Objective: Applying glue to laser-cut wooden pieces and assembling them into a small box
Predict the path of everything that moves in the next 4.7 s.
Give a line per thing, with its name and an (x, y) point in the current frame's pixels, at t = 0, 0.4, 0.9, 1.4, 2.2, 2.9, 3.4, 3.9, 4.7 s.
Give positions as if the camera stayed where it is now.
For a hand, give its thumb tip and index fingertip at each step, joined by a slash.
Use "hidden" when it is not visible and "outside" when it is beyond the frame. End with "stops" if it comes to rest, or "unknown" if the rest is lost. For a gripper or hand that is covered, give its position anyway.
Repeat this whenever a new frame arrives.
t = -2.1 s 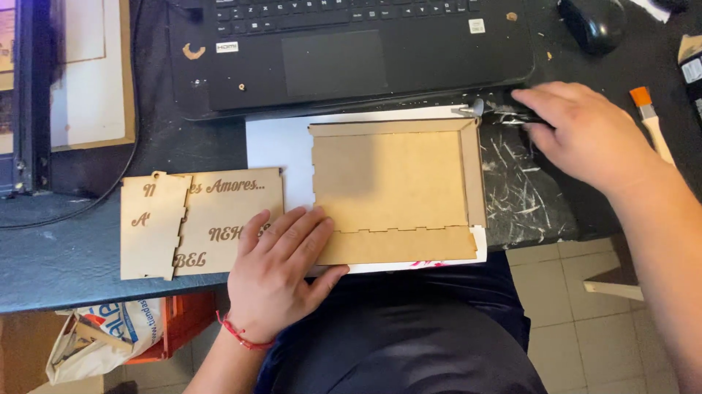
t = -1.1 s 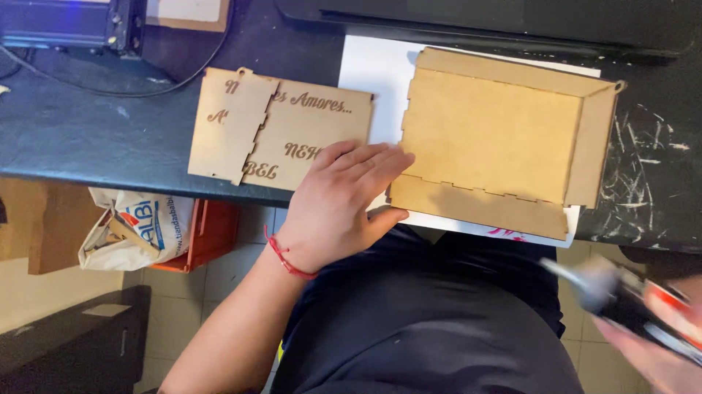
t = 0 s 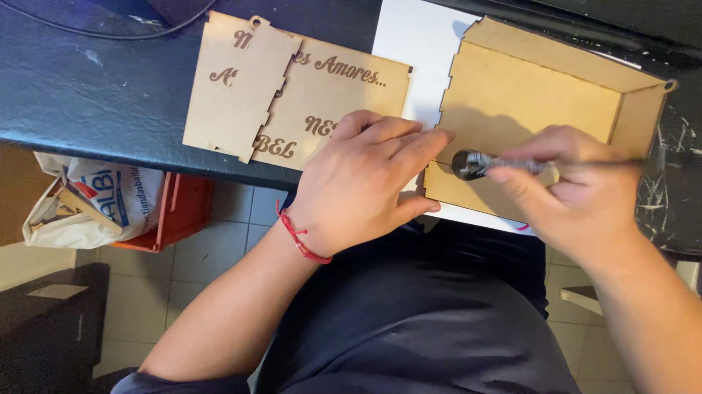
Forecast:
black glue tube: (540, 166) (558, 159) (543, 142) (557, 135) (563, 123) (603, 125) (549, 151) (556, 145) (578, 150)
left hand: (428, 208)/(444, 135) (429, 208)/(442, 131) (430, 212)/(439, 109) (429, 212)/(440, 110) (433, 212)/(442, 115) (379, 215)/(371, 251) unknown
right hand: (496, 168)/(515, 161) (475, 170)/(484, 154) (450, 162)/(462, 149) (456, 162)/(467, 150) (458, 159)/(470, 153) (512, 146)/(530, 133) (493, 156)/(510, 142) (473, 160)/(489, 152) (484, 163)/(497, 154)

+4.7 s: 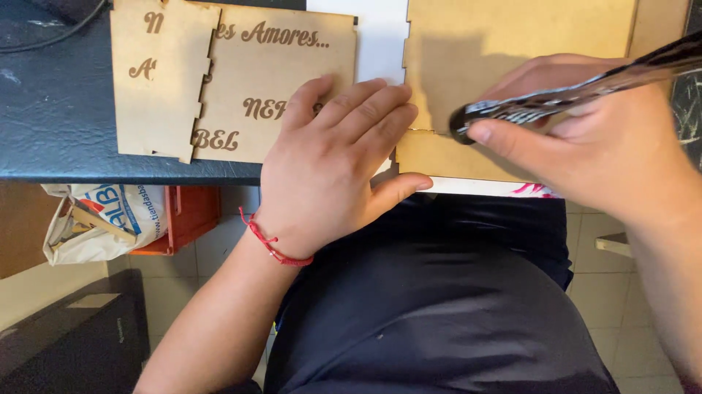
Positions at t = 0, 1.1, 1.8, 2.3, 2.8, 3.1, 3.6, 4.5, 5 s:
black glue tube: (587, 90) (628, 95) (651, 95) (651, 81) (643, 75) (698, 78) outside (689, 81) (677, 84)
right hand: (471, 123)/(486, 109) (503, 129)/(517, 118) (522, 132)/(537, 119) (535, 129)/(554, 116) (518, 129)/(540, 107) (572, 131)/(613, 77) (613, 131)/(645, 106) (618, 129)/(655, 106) (617, 130)/(668, 109)

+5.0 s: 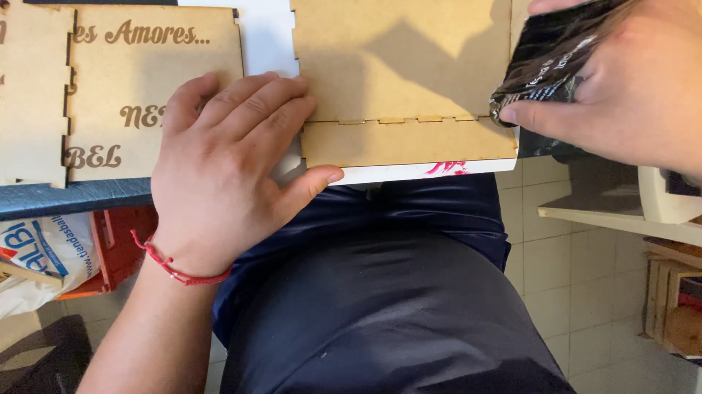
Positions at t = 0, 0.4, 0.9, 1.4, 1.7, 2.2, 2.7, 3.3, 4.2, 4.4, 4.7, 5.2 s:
black glue tube: (554, 57) (529, 62) (506, 62) (516, 51) (514, 56) (522, 50) (524, 48) (477, 47) (479, 41) (456, 39) (468, 39) (472, 37)
right hand: (512, 105)/(552, 81) (502, 104)/(530, 60) (502, 106)/(594, 108) (503, 101)/(608, 108) (492, 103)/(596, 119) (481, 104)/(553, 104) (481, 104)/(580, 116) (447, 104)/(546, 106) (434, 104)/(493, 100) (413, 107)/(499, 113) (426, 106)/(523, 117) (427, 107)/(447, 83)

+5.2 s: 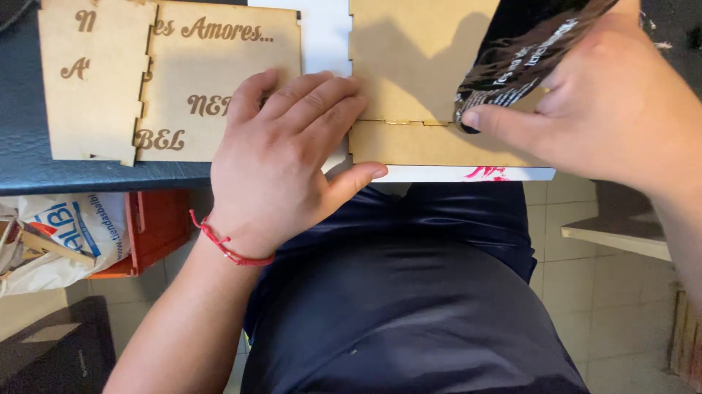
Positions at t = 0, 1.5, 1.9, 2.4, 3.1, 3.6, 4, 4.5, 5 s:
black glue tube: (524, 50) (463, 45) (449, 47) (425, 41) (454, 36) (459, 32) (448, 34) (473, 35) (474, 43)
left hand: (390, 165)/(363, 98) (383, 169)/(357, 102) (383, 167)/(354, 106) (392, 176)/(321, 44) (385, 177)/(329, 46) (388, 179)/(332, 46) stops
right hand: (474, 114)/(494, 93) (424, 110)/(507, 125) (412, 108)/(456, 113) (370, 104)/(379, 102) (374, 114)/(389, 79) (382, 110)/(390, 84) (371, 107)/(377, 91) (389, 111)/(403, 77) (388, 114)/(403, 74)

